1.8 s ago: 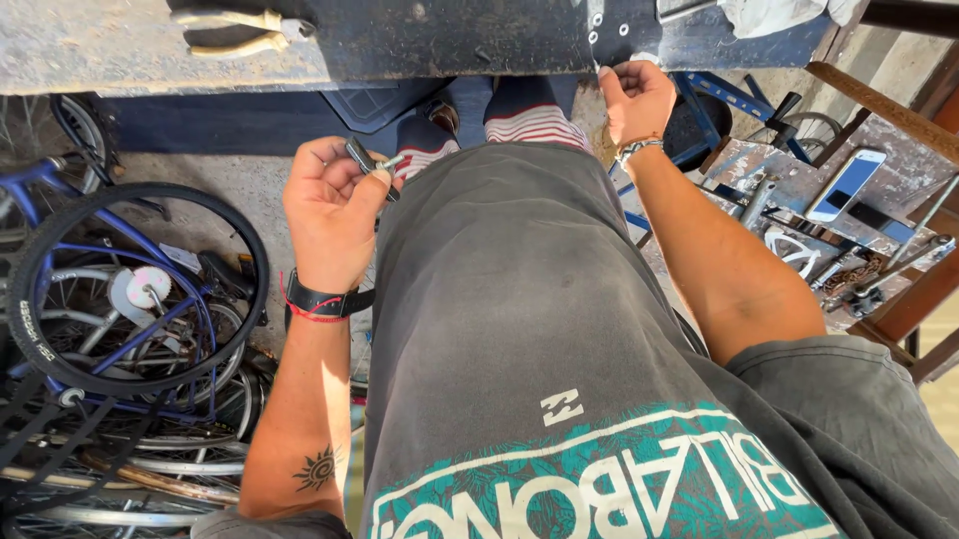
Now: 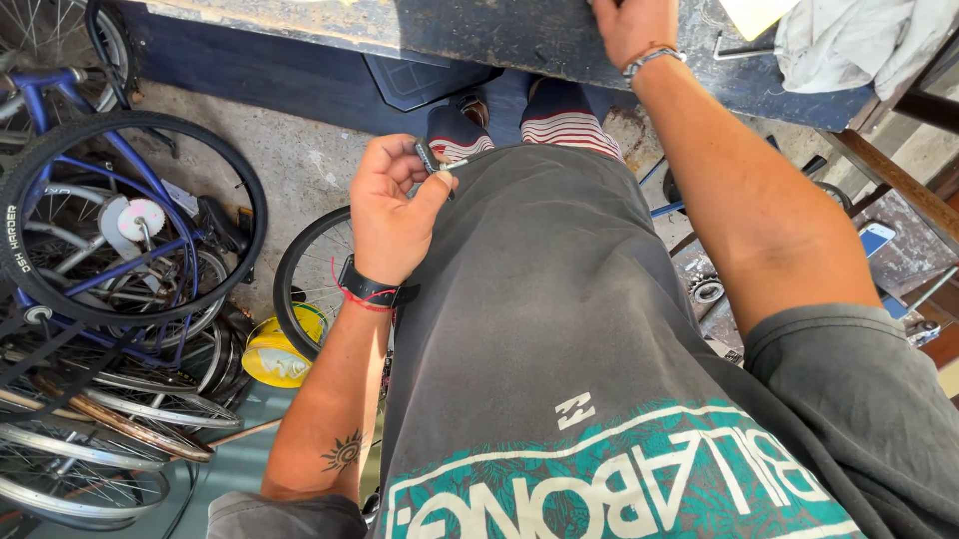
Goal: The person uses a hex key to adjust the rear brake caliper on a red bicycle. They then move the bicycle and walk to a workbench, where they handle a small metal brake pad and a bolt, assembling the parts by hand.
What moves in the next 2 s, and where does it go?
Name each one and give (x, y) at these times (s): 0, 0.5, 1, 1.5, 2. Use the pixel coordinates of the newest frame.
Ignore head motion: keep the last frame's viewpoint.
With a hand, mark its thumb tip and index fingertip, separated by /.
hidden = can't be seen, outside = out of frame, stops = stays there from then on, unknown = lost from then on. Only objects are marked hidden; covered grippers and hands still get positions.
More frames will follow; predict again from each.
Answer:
black brake pad with threaded post: (432, 160) (436, 156) (435, 159) (481, 156) (507, 154)
left hand: (446, 174)/(419, 147) (451, 171)/(426, 146) (456, 177)/(432, 148) (503, 178)/(476, 144) (524, 186)/(499, 135)

